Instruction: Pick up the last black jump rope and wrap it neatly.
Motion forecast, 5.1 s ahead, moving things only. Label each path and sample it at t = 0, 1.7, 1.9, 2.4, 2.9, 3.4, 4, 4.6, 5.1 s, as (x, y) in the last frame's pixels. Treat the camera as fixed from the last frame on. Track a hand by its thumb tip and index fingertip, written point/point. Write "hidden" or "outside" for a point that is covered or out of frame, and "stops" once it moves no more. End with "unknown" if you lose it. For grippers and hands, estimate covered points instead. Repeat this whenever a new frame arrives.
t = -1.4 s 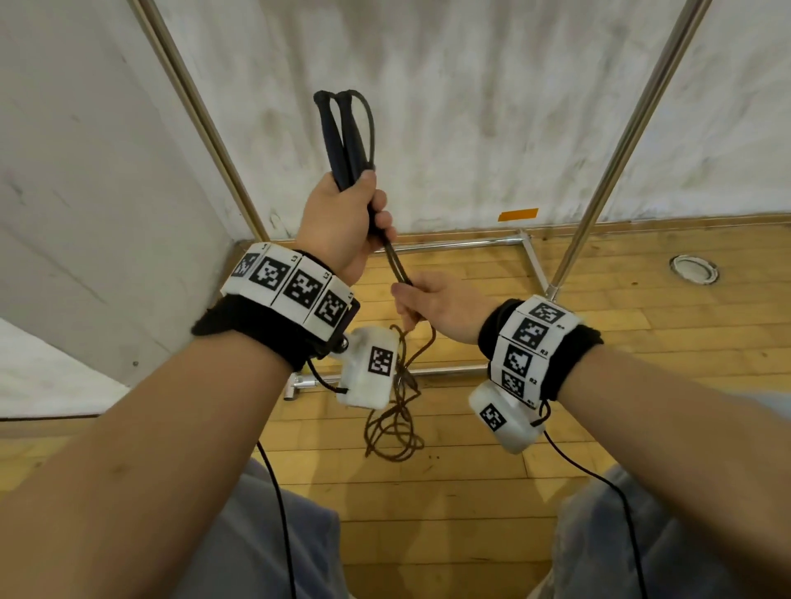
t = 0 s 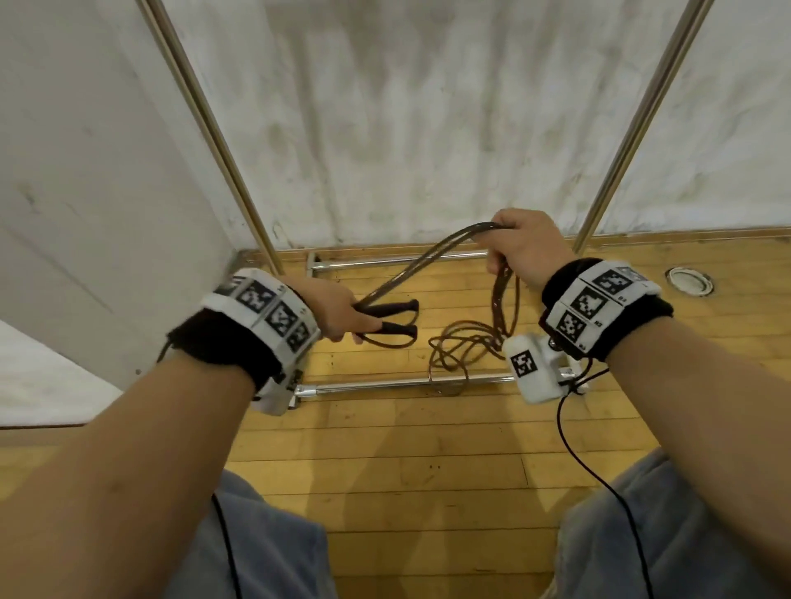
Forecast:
black jump rope: (368, 316) (144, 226) (168, 221) (402, 237) (384, 240) (405, 292) (439, 309) (396, 226) (383, 218)
left hand: (380, 325)/(349, 344) (154, 215)/(141, 230) (175, 209)/(164, 222) (412, 244)/(408, 261) (394, 239)/(377, 242) (415, 304)/(392, 293) (432, 313)/(437, 309) (405, 238)/(393, 216) (395, 216)/(384, 204)
right hand: (471, 229)/(489, 245) (598, 275)/(594, 276) (579, 265)/(602, 268) (367, 295)/(370, 272) (400, 272)/(420, 310) (445, 237)/(448, 261) (463, 225)/(475, 248) (428, 253)/(429, 296) (426, 265)/(425, 295)

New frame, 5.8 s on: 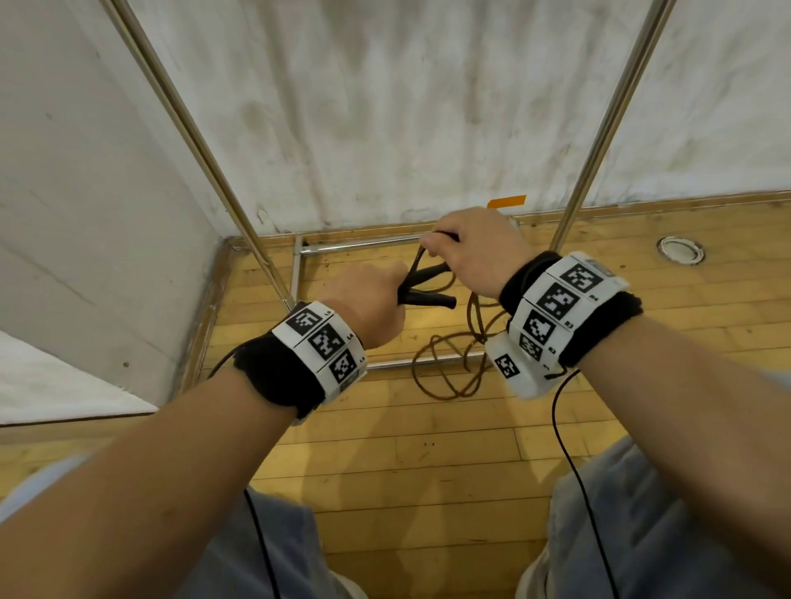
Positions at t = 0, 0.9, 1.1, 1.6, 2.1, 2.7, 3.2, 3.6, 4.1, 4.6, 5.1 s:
black jump rope: (412, 288) (389, 205) (364, 204) (389, 270) (404, 282) (331, 185) (339, 244) (419, 311) (424, 271) (335, 178) (269, 180)
left hand: (401, 296)/(400, 283) (407, 202)/(395, 196) (386, 207)/(362, 191) (378, 294)/(377, 271) (419, 304)/(413, 293) (357, 174)/(331, 164) (350, 258)/(336, 238) (426, 330)/(403, 308) (453, 294)/(439, 278) (362, 163)/(346, 158) (285, 156)/(274, 172)
right hand: (421, 229)/(431, 254) (391, 257)/(391, 273) (398, 256)/(399, 270) (404, 250)/(406, 269) (428, 228)/(457, 259) (397, 298)/(402, 297) (440, 213)/(452, 242) (412, 214)/(434, 242) (457, 207)/(471, 240) (409, 289)/(417, 286) (446, 241)/(441, 270)

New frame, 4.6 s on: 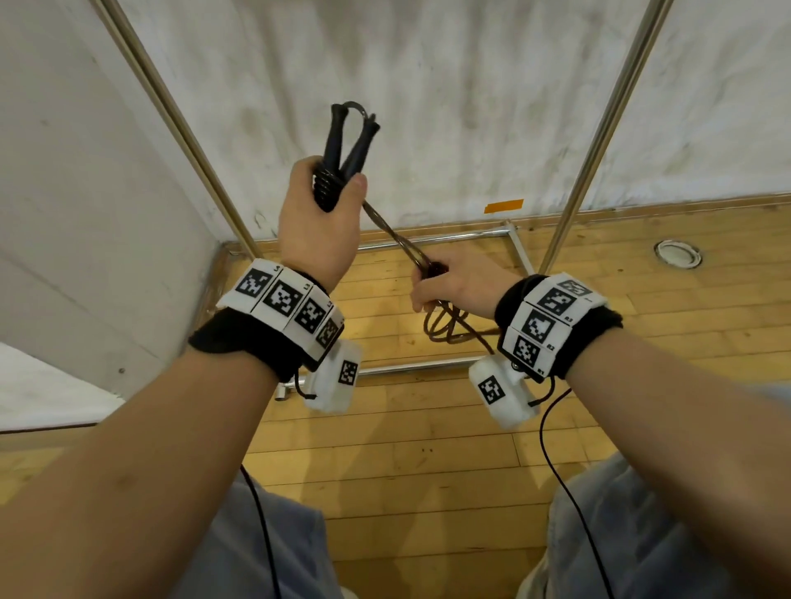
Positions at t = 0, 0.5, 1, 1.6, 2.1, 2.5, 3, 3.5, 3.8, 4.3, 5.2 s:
black jump rope: (330, 185) (263, 187) (316, 202) (283, 190) (246, 211) (217, 205) (222, 212) (225, 207) (359, 223) (357, 249) (410, 270)
left hand: (357, 170)/(340, 165) (280, 163)/(269, 179) (337, 184)/(317, 198) (300, 169)/(307, 186) (261, 195)/(255, 211) (237, 189)/(223, 206) (240, 193)/(221, 213) (247, 191)/(226, 205) (383, 217)/(360, 216) (359, 263)/(349, 240) (431, 278)/(425, 275)
right hand: (405, 296)/(412, 293) (442, 247)/(437, 277) (454, 230)/(474, 219) (388, 287)/(420, 260) (445, 316)/(449, 328) (473, 288)/(475, 296) (462, 241)/(450, 251) (479, 317)/(489, 312) (366, 280)/(366, 255) (396, 289)/(413, 306) (433, 241)/(426, 255)

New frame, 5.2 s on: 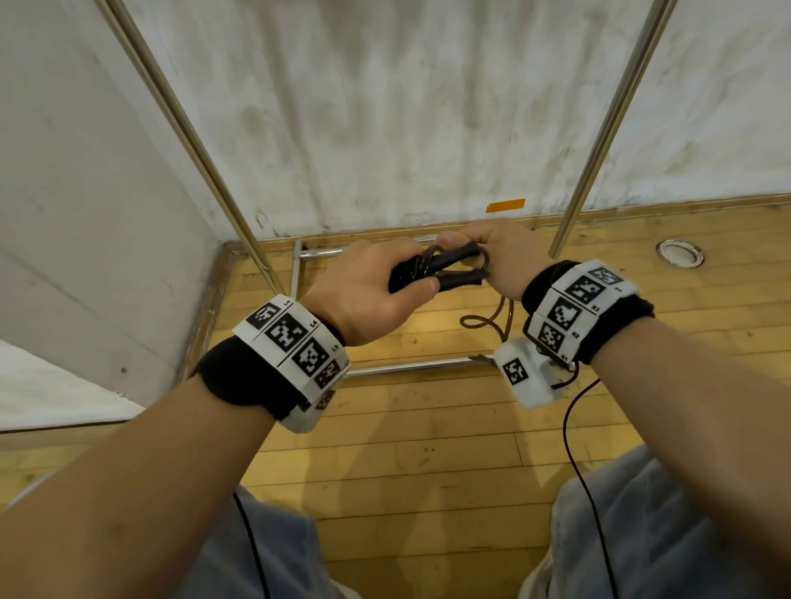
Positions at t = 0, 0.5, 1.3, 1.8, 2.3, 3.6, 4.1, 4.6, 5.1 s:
black jump rope: (414, 269) (399, 208) (421, 292) (424, 258) (398, 221) (437, 306) (426, 252) (404, 219) (374, 249)
left hand: (436, 277)/(430, 274) (417, 203)/(410, 192) (435, 311)/(413, 286) (451, 269)/(440, 244) (424, 220)/(410, 199) (454, 328)/(443, 295) (452, 263)/(427, 243) (423, 225)/(405, 197) (376, 256)/(370, 234)
right hand: (437, 240)/(431, 253) (392, 271)/(397, 276) (433, 228)/(452, 251) (446, 227)/(447, 246) (398, 284)/(409, 300) (462, 198)/(477, 237) (447, 261)/(446, 275) (404, 279)/(394, 285) (413, 269)/(429, 292)

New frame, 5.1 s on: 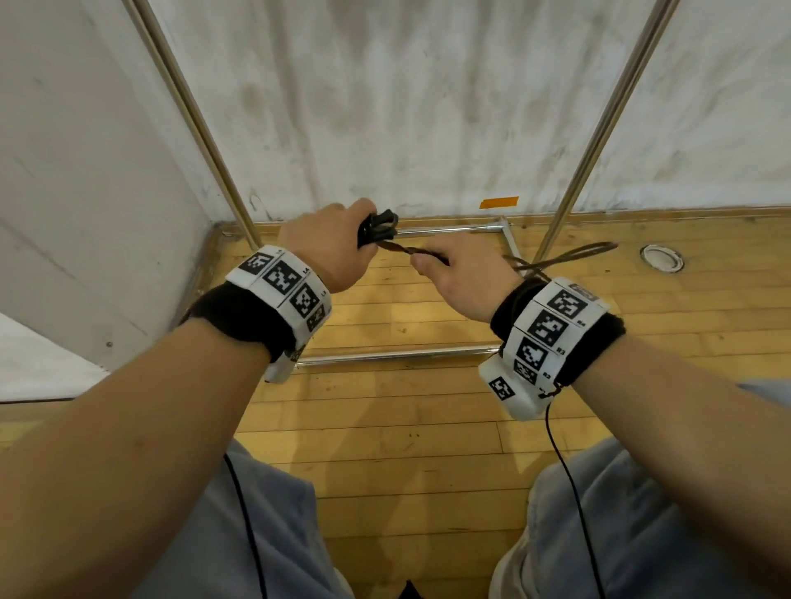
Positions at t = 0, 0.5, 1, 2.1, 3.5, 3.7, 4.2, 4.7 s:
black jump rope: (373, 230) (431, 260) (420, 223) (426, 250) (414, 256) (419, 292) (429, 278) (434, 258)
left hand: (375, 237)/(369, 216) (455, 271)/(438, 259) (438, 223)/(418, 209) (458, 265)/(443, 253) (412, 261)/(412, 250) (438, 307)/(399, 303) (464, 298)/(433, 278) (473, 270)/(440, 280)
right hand: (411, 250)/(425, 274) (445, 201)/(456, 234) (439, 219)/(424, 237) (442, 207)/(445, 229) (434, 280)/(434, 282) (430, 238)/(428, 252) (423, 234)/(418, 250) (427, 213)/(430, 243)

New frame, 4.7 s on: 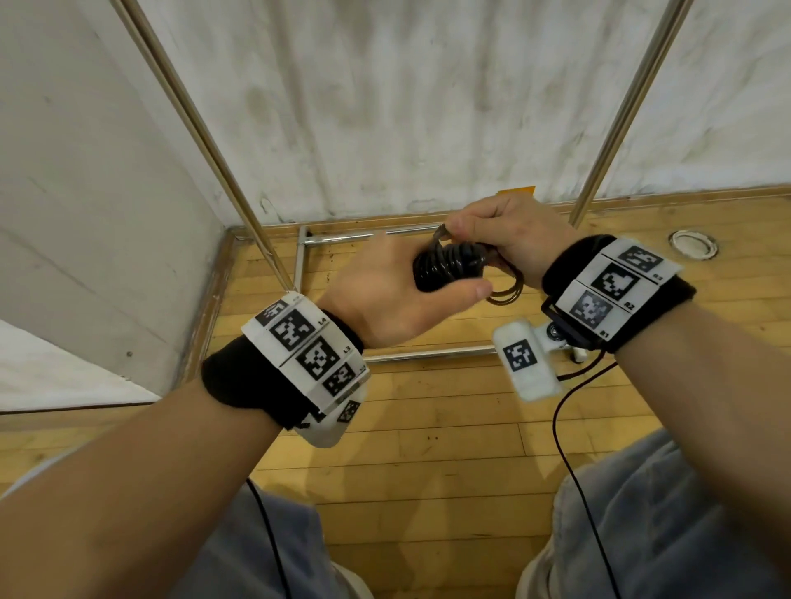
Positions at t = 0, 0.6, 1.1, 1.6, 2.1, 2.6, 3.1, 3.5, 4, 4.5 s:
black jump rope: (445, 266) (348, 200) (398, 260) (445, 288) (431, 231) (394, 218) (406, 221) (395, 213) (404, 220) (413, 222)
left hand: (487, 279)/(452, 290) (379, 186)/(351, 198) (400, 265)/(388, 253) (441, 301)/(445, 299) (459, 256)/(447, 257) (418, 197)/(409, 213) (407, 195)/(404, 210) (400, 190)/(391, 205) (431, 226)/(409, 208) (439, 207)/(429, 216)
right hand: (436, 217)/(440, 248) (411, 277)/(420, 309) (434, 256)/(453, 288) (426, 222)/(422, 242) (443, 219)/(438, 228) (425, 223)/(421, 262) (432, 215)/(430, 228) (423, 220)/(421, 242) (423, 213)/(434, 236) (442, 214)/(449, 214)

